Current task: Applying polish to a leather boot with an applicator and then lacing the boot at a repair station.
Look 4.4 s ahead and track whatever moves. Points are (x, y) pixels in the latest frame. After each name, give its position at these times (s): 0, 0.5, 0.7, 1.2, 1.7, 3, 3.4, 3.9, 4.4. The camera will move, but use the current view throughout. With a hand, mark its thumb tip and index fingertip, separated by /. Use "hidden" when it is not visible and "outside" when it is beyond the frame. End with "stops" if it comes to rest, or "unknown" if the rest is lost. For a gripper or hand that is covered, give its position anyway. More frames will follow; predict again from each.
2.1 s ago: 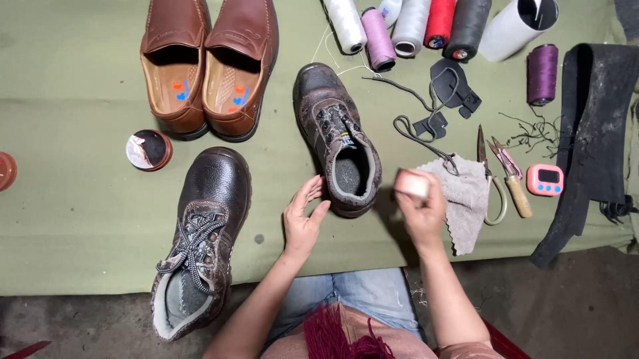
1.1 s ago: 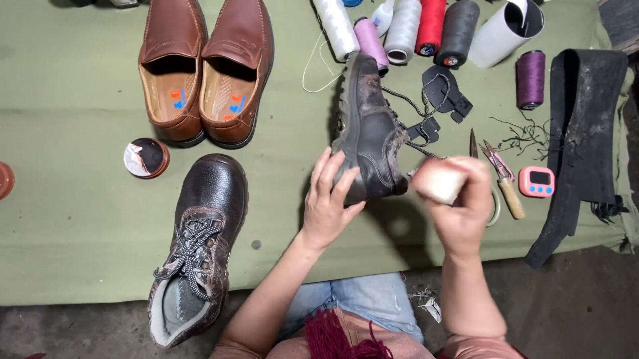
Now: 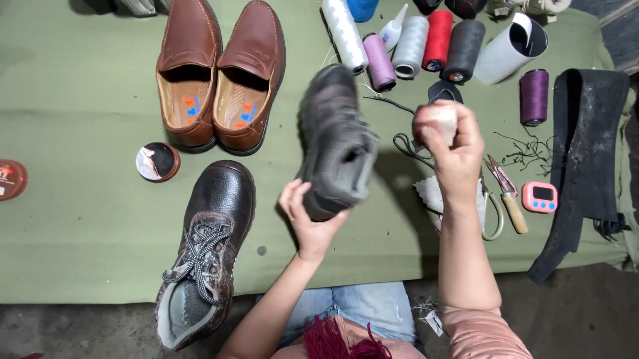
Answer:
unlaced black leather boot: (336, 143) (323, 145) (323, 146) (379, 175) (351, 133) (343, 140) (343, 141) (352, 142) (347, 131)
polish-stained white sponge applicator: (436, 122) (359, 71) (335, 66) (462, 168) (391, 221) (390, 180) (393, 156) (390, 134) (354, 198)
left hand: (346, 208)/(307, 185) (346, 213)/(292, 177) (346, 219)/(293, 178) (338, 204)/(304, 158) (322, 124)/(312, 88) (341, 191)/(315, 160) (350, 198)/(318, 160) (344, 199)/(322, 163) (360, 215)/(352, 185)
right hand: (422, 128)/(439, 105) (366, 64)/(358, 70) (342, 52)/(334, 59) (475, 154)/(459, 172) (390, 216)/(386, 208) (379, 176)/(383, 170) (389, 154)/(386, 148) (384, 129)/(385, 122) (356, 206)/(362, 164)

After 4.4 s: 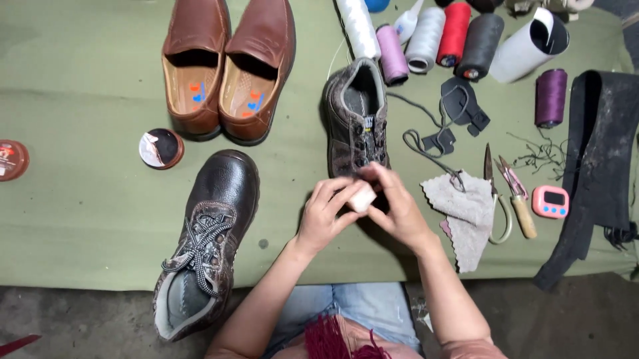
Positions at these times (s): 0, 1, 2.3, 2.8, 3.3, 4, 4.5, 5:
unlaced black leather boot: (357, 128) (356, 139) (358, 136) (357, 141) stops
polish-stained white sponge applicator: (360, 197) (346, 193) (372, 190) (303, 111) (322, 124) (350, 196) (343, 182) (214, 305)
left hand: (366, 215)/(360, 184) (350, 196)/(350, 183) (367, 190)/(379, 177) (313, 115)/(291, 104) (334, 127)/(316, 113) (354, 200)/(354, 187) (345, 193)/(339, 176) (209, 310)/(229, 310)
right hand: (362, 205)/(371, 162) (391, 193)/(388, 165) (413, 194)/(391, 165) (410, 192)/(391, 166) (409, 191)/(389, 165) (413, 195)/(390, 166) stops

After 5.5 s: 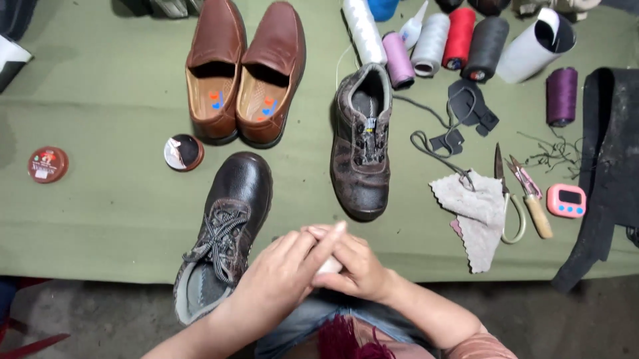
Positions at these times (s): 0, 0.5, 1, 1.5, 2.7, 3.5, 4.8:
unlaced black leather boot: (361, 142) (361, 142) (361, 142) (361, 142) (361, 142) (361, 142) (349, 144)
polish-stained white sponge applicator: (329, 263) (335, 221) (340, 200) (270, 189) (432, 171) (408, 178) (399, 123)
open shoe polish tin with foil: (184, 152) (184, 152) (173, 147) (247, 194) (106, 107) (123, 86) (123, 86)
left hand: (323, 269)/(339, 227) (213, 213)/(212, 165) (197, 163)/(159, 132) (256, 218)/(246, 163) (127, 113)/(73, 99) (244, 312)/(247, 275) (344, 209)/(307, 159)
right hand: (314, 281)/(314, 234) (330, 236)/(332, 206) (345, 210)/(347, 183) (277, 202)/(275, 176) (428, 178)/(447, 165) (403, 185)/(415, 166) (390, 127)/(404, 109)

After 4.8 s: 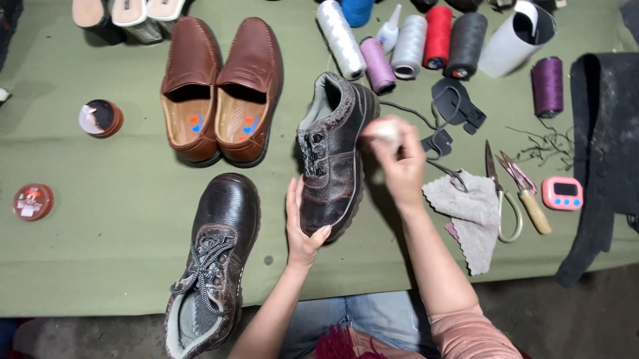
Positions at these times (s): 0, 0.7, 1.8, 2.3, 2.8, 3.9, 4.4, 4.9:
unlaced black leather boot: (333, 158) (330, 158) (336, 161) (371, 156) (349, 172) (330, 172) (326, 176) (315, 178)
polish-stained white sponge applicator: (380, 135) (369, 146) (385, 116) (475, 135) (400, 242) (380, 249) (375, 214) (332, 182)
left hand: (332, 226)/(292, 177) (325, 229)/(292, 180) (325, 229)/(296, 182) (284, 176)/(278, 163) (299, 117)/(296, 110) (309, 211)/(296, 173) (301, 216)/(298, 186) (277, 207)/(296, 199)
right hand: (372, 139)/(384, 120) (352, 152)/(362, 135) (371, 121)/(390, 104) (467, 131)/(462, 122) (388, 235)/(407, 232) (373, 254)/(384, 236) (377, 220)/(389, 198) (325, 193)/(331, 166)

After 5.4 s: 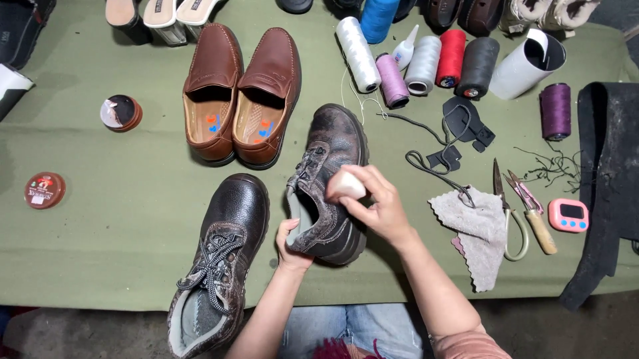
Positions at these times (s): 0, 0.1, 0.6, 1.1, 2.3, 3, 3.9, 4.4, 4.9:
unlaced black leather boot: (327, 184) (327, 183) (331, 186) (330, 186) (359, 189) (360, 189) (373, 180) (382, 180) (389, 184)
polish-stained white sponge applicator: (345, 186) (371, 172) (392, 172) (400, 154) (383, 101) (391, 165) (441, 175) (404, 193) (422, 173)
left hand: (293, 211)/(308, 208) (294, 213)/(308, 209) (293, 208)/(307, 209) (291, 209)/(305, 210) (345, 239)/(336, 194) (344, 235)/(336, 194) (388, 254)/(382, 207) (389, 255)/(398, 225) (389, 257)/(405, 227)
right hand: (339, 199)/(345, 168) (362, 179)/(379, 153) (381, 180)/(403, 156) (386, 161)/(402, 142) (371, 112)/(386, 85) (384, 176)/(390, 158) (429, 185)/(437, 172) (392, 210)/(400, 175) (411, 186)/(426, 157)

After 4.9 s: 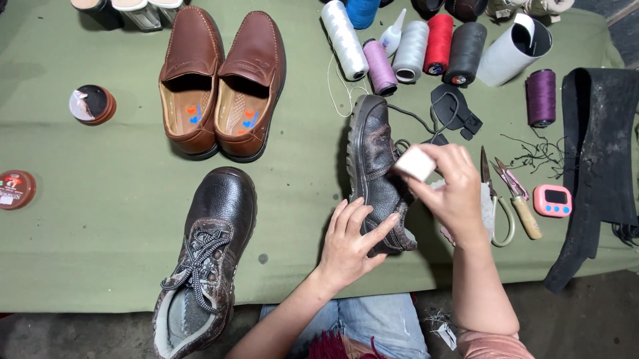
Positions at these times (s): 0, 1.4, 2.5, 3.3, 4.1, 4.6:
unlaced black leather boot: (379, 175) (335, 173) (336, 178) (338, 172) (331, 175) (327, 177)
polish-stained white sponge applicator: (413, 164) (461, 176) (509, 134) stops
left hand: (381, 248)/(397, 218) (353, 248)/(310, 189) (337, 253)/(318, 231) (335, 213)/(329, 156) (311, 187)/(318, 169) (302, 191)/(309, 170)
right hand: (402, 177)/(417, 147) (452, 184)/(479, 165) (358, 209)/(362, 174) (374, 204)/(370, 182) (361, 217)/(358, 195) (358, 226)/(359, 195)

